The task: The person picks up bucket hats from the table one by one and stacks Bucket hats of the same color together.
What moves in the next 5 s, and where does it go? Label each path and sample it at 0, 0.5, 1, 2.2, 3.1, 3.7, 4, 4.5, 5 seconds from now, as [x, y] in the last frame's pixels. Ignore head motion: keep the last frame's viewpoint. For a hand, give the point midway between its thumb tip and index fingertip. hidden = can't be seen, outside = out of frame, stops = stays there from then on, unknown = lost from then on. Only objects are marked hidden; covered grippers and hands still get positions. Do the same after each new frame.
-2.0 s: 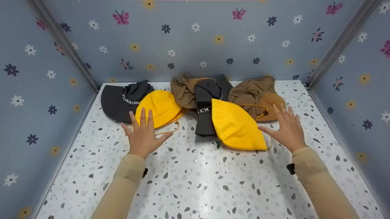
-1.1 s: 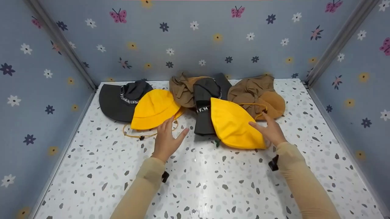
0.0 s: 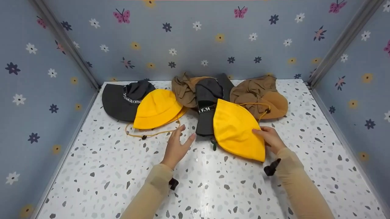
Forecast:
yellow bucket hat: [237, 131] [230, 134] [227, 124] [221, 127] [220, 130] [221, 137] [222, 140] [218, 140] [206, 142]
left hand: [186, 126] [188, 127] [193, 129] [198, 134] [196, 135] [196, 139] [197, 141] [191, 139] [176, 139]
right hand: [249, 126] [241, 131] [237, 130] [223, 136] [232, 129] [239, 125] [244, 123] [241, 124] [232, 132]

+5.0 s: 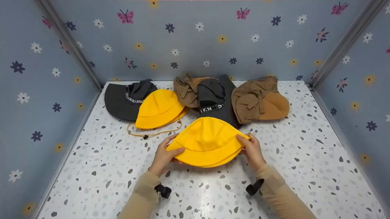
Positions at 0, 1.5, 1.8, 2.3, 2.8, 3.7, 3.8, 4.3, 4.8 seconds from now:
yellow bucket hat: [208, 142] [178, 157] stops
left hand: [178, 138] [143, 143] [142, 145] [142, 148] [145, 146] [137, 123] [138, 123] [142, 120] [135, 120]
right hand: [233, 133] [204, 154] stops

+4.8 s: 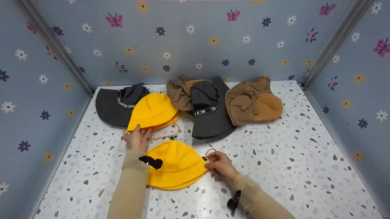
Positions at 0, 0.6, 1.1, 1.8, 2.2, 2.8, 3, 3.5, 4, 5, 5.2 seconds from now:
yellow bucket hat: [153, 113] [153, 112] [151, 113] [151, 115] [156, 122] [158, 124] [156, 124] [151, 126] [150, 127] [166, 128] [166, 130]
left hand: [128, 125] [128, 123] [126, 123] [127, 123] [129, 126] [126, 128] [123, 128] [116, 129] [110, 128] [121, 125] [121, 127]
right hand: [201, 159] [201, 159] [203, 151] [188, 134] [184, 131] [186, 128] [184, 129] [179, 131] [177, 130] [198, 128] [201, 129]

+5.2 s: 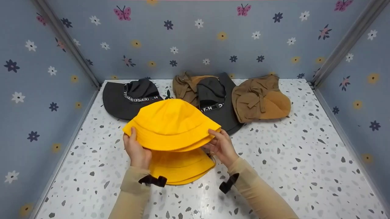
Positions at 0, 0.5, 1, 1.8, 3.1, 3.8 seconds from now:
yellow bucket hat: [177, 164] [177, 164] [177, 164] [177, 164] [158, 178] [153, 179]
yellow bucket hat: [172, 125] [173, 133] [176, 142] [174, 150] [157, 149] [152, 152]
left hand: [128, 121] [128, 124] [133, 133] [132, 142] [114, 145] [109, 148]
right hand: [206, 125] [207, 132] [208, 141] [207, 150] [190, 148] [185, 152]

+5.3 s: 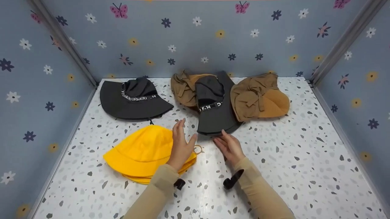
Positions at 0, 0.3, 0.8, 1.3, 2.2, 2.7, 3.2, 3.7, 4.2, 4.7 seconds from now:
black bucket hat with lettered band: [215, 106] [216, 105] [214, 106] [211, 111] [207, 112] [201, 114] [195, 117] [193, 119] [192, 120] [195, 123]
left hand: [186, 123] [194, 124] [196, 126] [196, 125] [190, 126] [176, 120] [165, 120] [164, 118] stops
right hand: [219, 129] [219, 126] [213, 126] [202, 131] [199, 134] [215, 123] [224, 119] [220, 125] [218, 127] [224, 127]

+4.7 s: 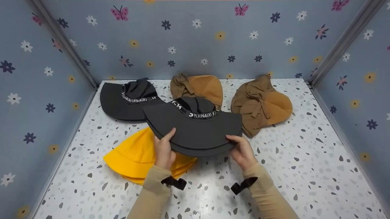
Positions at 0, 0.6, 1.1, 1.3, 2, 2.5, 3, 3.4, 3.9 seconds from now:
black bucket hat with lettered band: [195, 124] [206, 129] [225, 136] [235, 140] [251, 156] [251, 161] stops
left hand: [162, 121] [170, 123] [177, 126] [183, 129] [199, 140] [200, 143] [202, 150] [203, 152] [204, 153]
right hand: [224, 128] [242, 127] [262, 129] [271, 134] [285, 148] [284, 157] [288, 158] [287, 158] [279, 159]

